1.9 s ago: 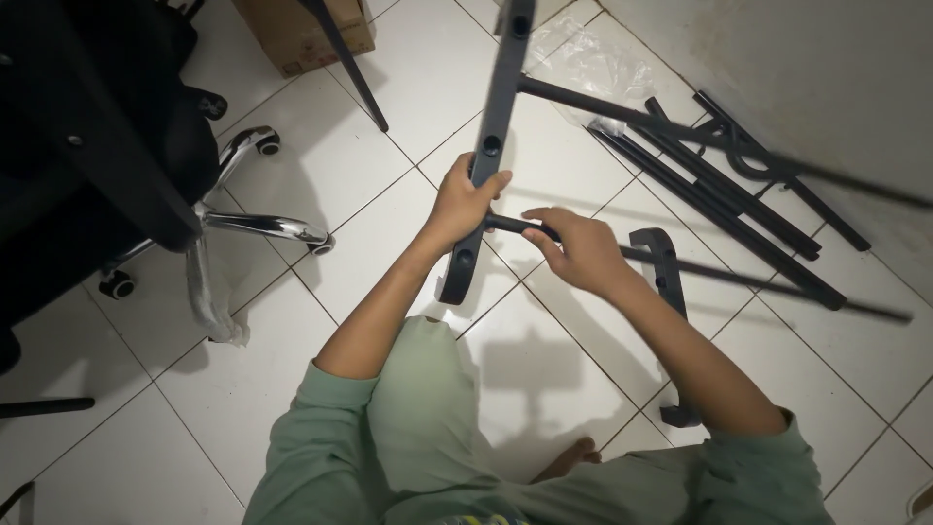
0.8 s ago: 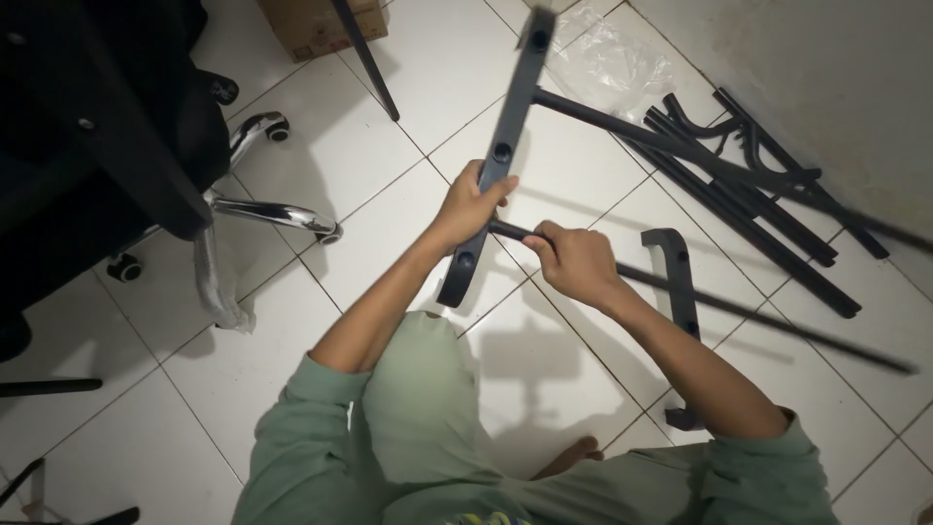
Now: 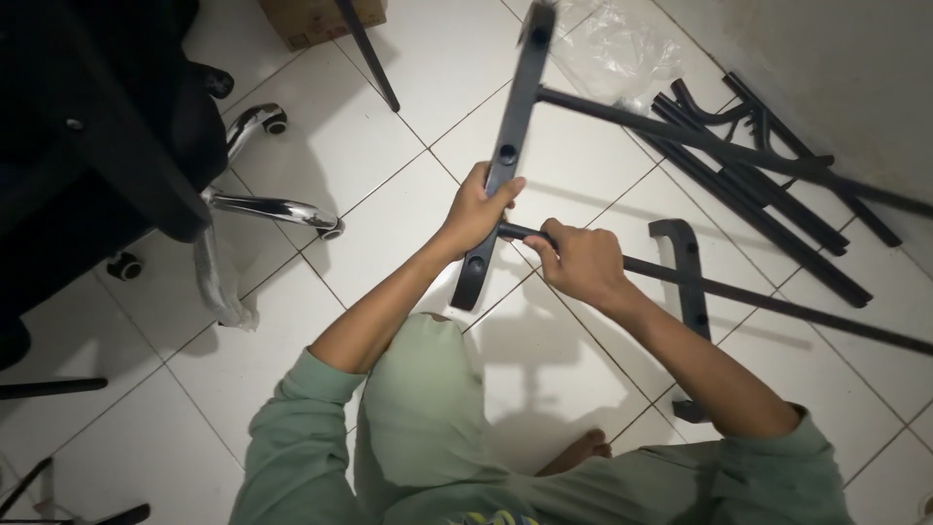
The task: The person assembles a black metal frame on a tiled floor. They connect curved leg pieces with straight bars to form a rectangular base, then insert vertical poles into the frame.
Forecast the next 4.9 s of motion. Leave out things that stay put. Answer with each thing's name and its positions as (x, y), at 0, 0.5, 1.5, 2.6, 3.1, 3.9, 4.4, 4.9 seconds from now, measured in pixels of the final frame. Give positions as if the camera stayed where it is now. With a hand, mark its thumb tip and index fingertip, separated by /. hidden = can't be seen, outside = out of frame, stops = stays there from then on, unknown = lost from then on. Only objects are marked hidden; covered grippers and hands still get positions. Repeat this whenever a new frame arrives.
black curved leg piece: (507, 152) (500, 141) (487, 177) (448, 209) (372, 238) (370, 219) (349, 209) (346, 194)
straight black bar: (722, 290) (723, 249) (693, 292) (652, 340) (567, 274) (544, 274) (508, 272) (493, 278)
straight black bar: (736, 152) (728, 112) (727, 167) (699, 227) (554, 175) (550, 185) (521, 185) (502, 189)
left hand: (523, 177)/(508, 175) (520, 166)/(505, 164) (501, 210)/(490, 200) (471, 175)/(465, 190) (377, 198)/(383, 213) (379, 197)/(363, 188) (523, 175)/(526, 149) (593, 299)/(582, 303)
right hand: (528, 240)/(547, 240) (532, 235)/(551, 217) (572, 179)/(594, 140) (505, 195)/(525, 185) (606, 253)/(616, 224) (569, 285)/(573, 272) (542, 285)/(547, 277) (526, 298)/(523, 284)

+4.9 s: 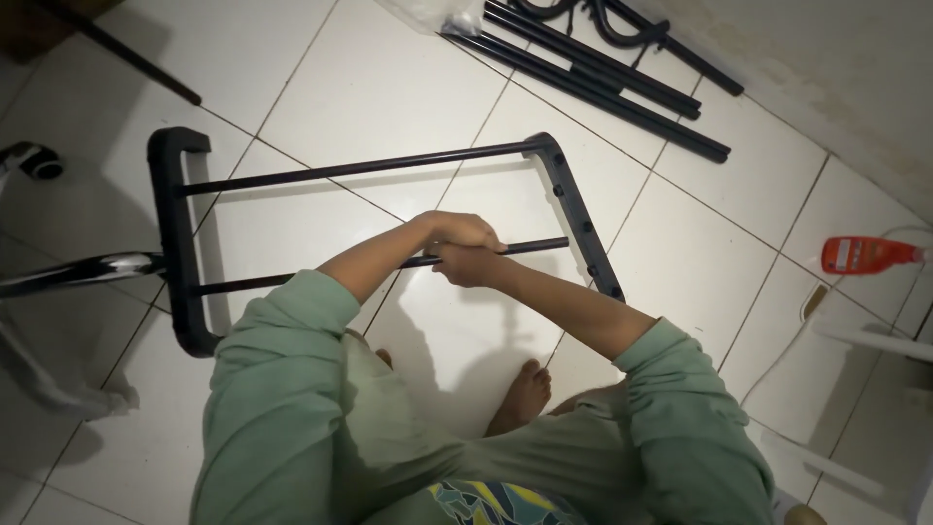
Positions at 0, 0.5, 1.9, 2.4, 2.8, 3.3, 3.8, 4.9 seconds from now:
black curved leg piece: (176, 241) (167, 240) (167, 242) (174, 244) (170, 243) (162, 247) (163, 252) (178, 214)
black curved leg piece: (579, 222) (579, 222) (560, 204) (574, 198) (562, 195) (565, 206) (567, 191) (579, 121)
straight black bar: (394, 264) (393, 257) (373, 286) (383, 284) (382, 279) (386, 279) (384, 283) (393, 266)
straight black bar: (364, 166) (363, 158) (364, 181) (369, 173) (365, 169) (363, 171) (358, 172) (372, 149)
left hand: (499, 248)/(492, 254) (497, 237)/(476, 251) (524, 193)/(520, 175) (533, 164)/(529, 147) (535, 156)/(533, 138) (533, 154)/(531, 138) (532, 152)/(529, 135) (554, 142)/(556, 122)
right hand: (435, 271)/(429, 256) (555, 171)/(569, 162) (535, 170)/(531, 170) (580, 151)/(561, 169) (562, 145)/(552, 164) (553, 147)/(553, 162) (553, 145)/(554, 153) (569, 143)/(574, 133)

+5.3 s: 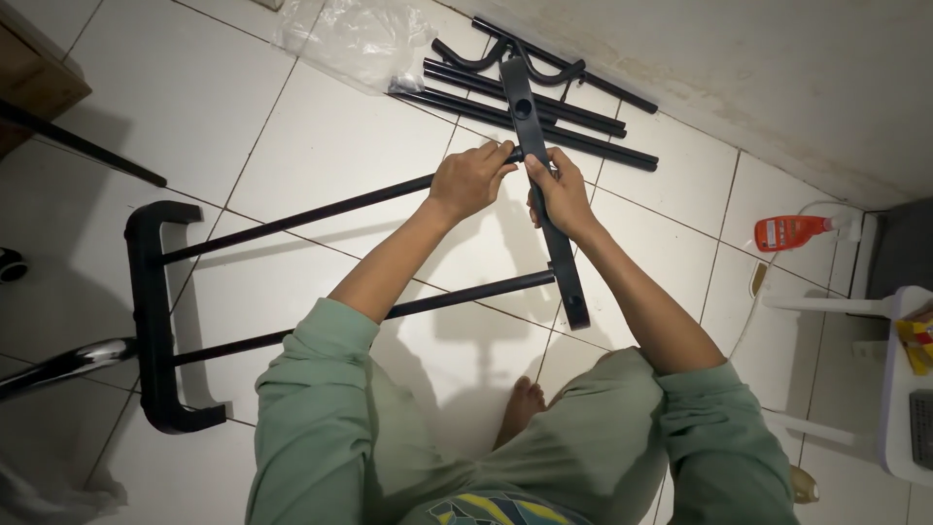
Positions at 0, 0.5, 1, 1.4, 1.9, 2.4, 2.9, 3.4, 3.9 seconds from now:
black curved leg piece: (152, 316) (163, 314) (165, 321) (176, 319) (167, 316) (144, 307) (120, 296) (167, 253) (164, 251)
black curved leg piece: (542, 187) (540, 177) (535, 176) (539, 157) (537, 153) (534, 154) (538, 157) (540, 135) (543, 146)
straight black bar: (382, 314) (381, 306) (381, 312) (383, 298) (373, 288) (357, 281) (342, 275) (361, 254) (360, 256)
straight black bar: (345, 204) (344, 196) (344, 201) (344, 181) (338, 176) (331, 172) (324, 167) (344, 134) (345, 141)
left hand: (514, 169)/(509, 147) (532, 197)/(511, 193) (563, 261)/(542, 268) (558, 229)/(551, 233) (552, 229)/(544, 224) (535, 240)/(532, 226) (534, 236)/(530, 216) (533, 234)/(532, 209) (533, 236)/(523, 217)
right hand: (529, 157)/(531, 167) (520, 141)/(522, 145) (523, 165)/(526, 144) (554, 196)/(548, 212) (552, 188)/(543, 218) (545, 187)/(541, 221) (548, 182)/(536, 218) stops

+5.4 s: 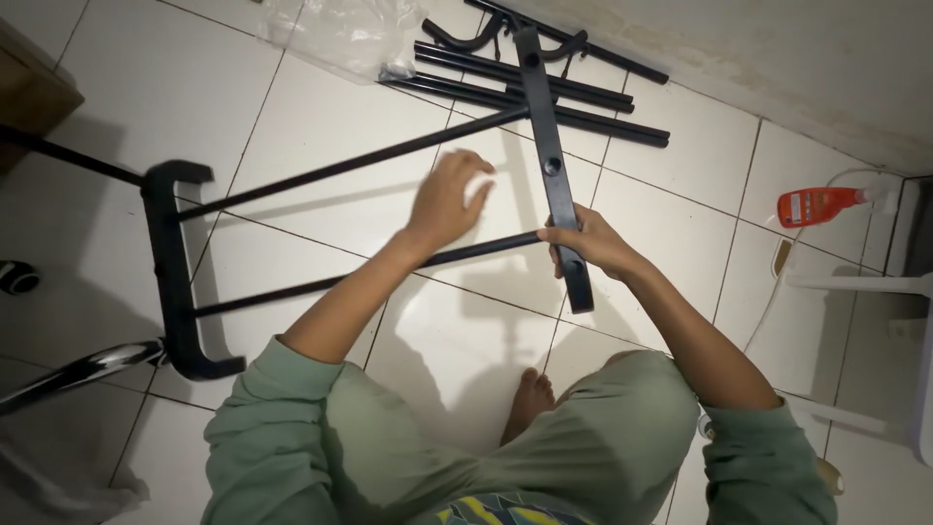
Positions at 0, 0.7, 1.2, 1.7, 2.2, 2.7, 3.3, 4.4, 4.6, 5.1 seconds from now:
black curved leg piece: (172, 270) (172, 319) (154, 306) (152, 297) (158, 296) (156, 287) (148, 257) (246, 272) (307, 259) (441, 19)
black curved leg piece: (553, 166) (554, 240) (540, 244) (540, 214) (530, 168) (525, 183) (531, 180) (632, 34) outside outside
straight black bar: (367, 273) (381, 330) (362, 332) (367, 312) (362, 293) (356, 292) (350, 272) (452, 187) (478, 147) (535, 70)
straight black bar: (354, 163) (357, 229) (343, 226) (340, 204) (333, 173) (331, 176) (339, 164) (363, 80) (351, 71) outside
left hand: (492, 190)/(488, 174) (498, 202)/(488, 195) (496, 209)/(485, 209) (500, 210)/(487, 184) (508, 255)/(492, 254) (502, 266)/(490, 274) (400, 268)/(389, 252) (465, 201)/(467, 174) (504, 149)/(503, 119) (560, 72)/(546, 36)
right hand: (539, 235)/(549, 234) (516, 211)/(542, 190) (522, 216)/(537, 198) (508, 182)/(530, 163) (516, 199)/(518, 197) (511, 227)/(516, 210) (512, 219)/(530, 202) (597, 51)/(615, 19) outside outside

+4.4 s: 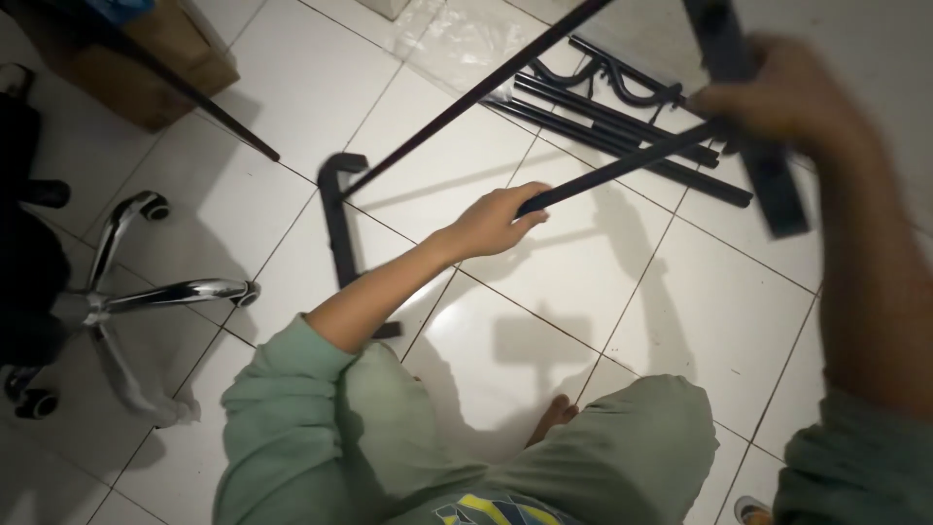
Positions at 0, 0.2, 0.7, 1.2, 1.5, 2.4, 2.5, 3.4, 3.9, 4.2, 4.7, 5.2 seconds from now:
black curved leg piece: (340, 245) (392, 244) (563, 54) hidden hidden outside outside outside outside outside outside outside
black curved leg piece: (741, 88) (854, 41) outside outside outside outside outside outside outside outside outside outside
straight black bar: (532, 204) (566, 171) (636, 108) hidden hidden outside outside outside outside outside outside outside
straight black bar: (474, 96) (467, 87) outside outside outside outside outside outside outside outside outside outside
left hand: (543, 219)/(549, 195) (591, 176)/(595, 149) (660, 114)/(652, 79) outside outside outside outside outside outside outside outside outside
right hand: (701, 98)/(725, 71) (711, 15)/outside outside outside outside outside outside outside outside outside outside outside

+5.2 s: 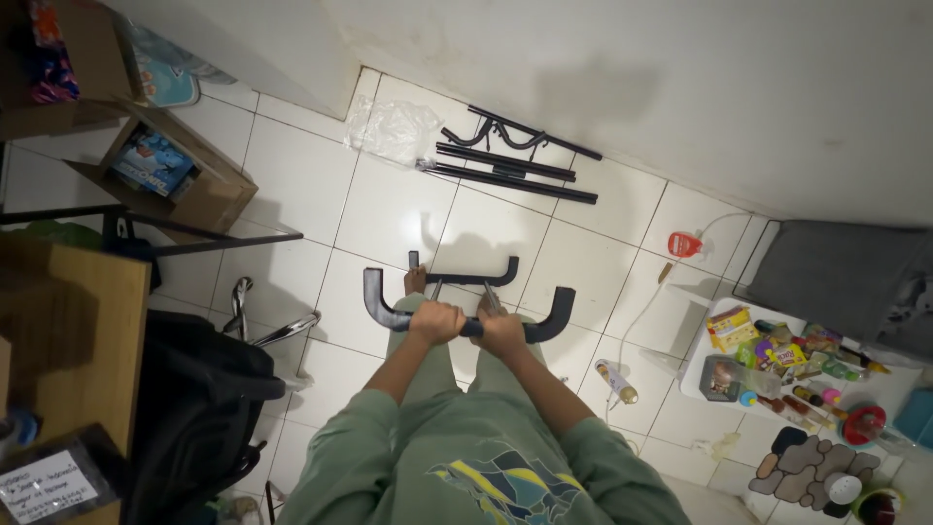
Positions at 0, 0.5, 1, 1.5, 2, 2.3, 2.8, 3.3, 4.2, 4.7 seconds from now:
black curved leg piece: (462, 279) (460, 272) (465, 271) (466, 274) (461, 284) (461, 279) (440, 289) (369, 320) (316, 355) (328, 353)
black curved leg piece: (469, 327) (467, 329) (471, 314) (474, 323) (473, 325) (473, 314) (453, 314) (414, 262) (461, 255) (467, 252)
straight black bar: (488, 296) (487, 290) (492, 288) (493, 289) (487, 292) (487, 283) (458, 305) (430, 326) (404, 327) (410, 320)
straight black bar: (436, 290) (434, 288) (437, 290) (439, 291) (433, 301) (437, 293) (408, 288) (379, 284) stops
left hand: (463, 314)/(453, 320) (463, 313)/(453, 323) (462, 308)/(452, 314) (469, 313)/(461, 317) (463, 310)/(457, 324) (466, 309)/(459, 314) (440, 304)/(432, 314) (353, 361)/(338, 352) (351, 373)/(333, 379) (361, 374)/(343, 382)
right hand: (475, 332)/(481, 318) (482, 323)/(481, 315) (480, 324)/(484, 303) (480, 336)/(483, 315) (487, 300)/(500, 314) (489, 291)/(500, 304) (454, 314)/(466, 307) (456, 315)/(465, 289) (469, 273)/(469, 268) (472, 254)/(479, 254)

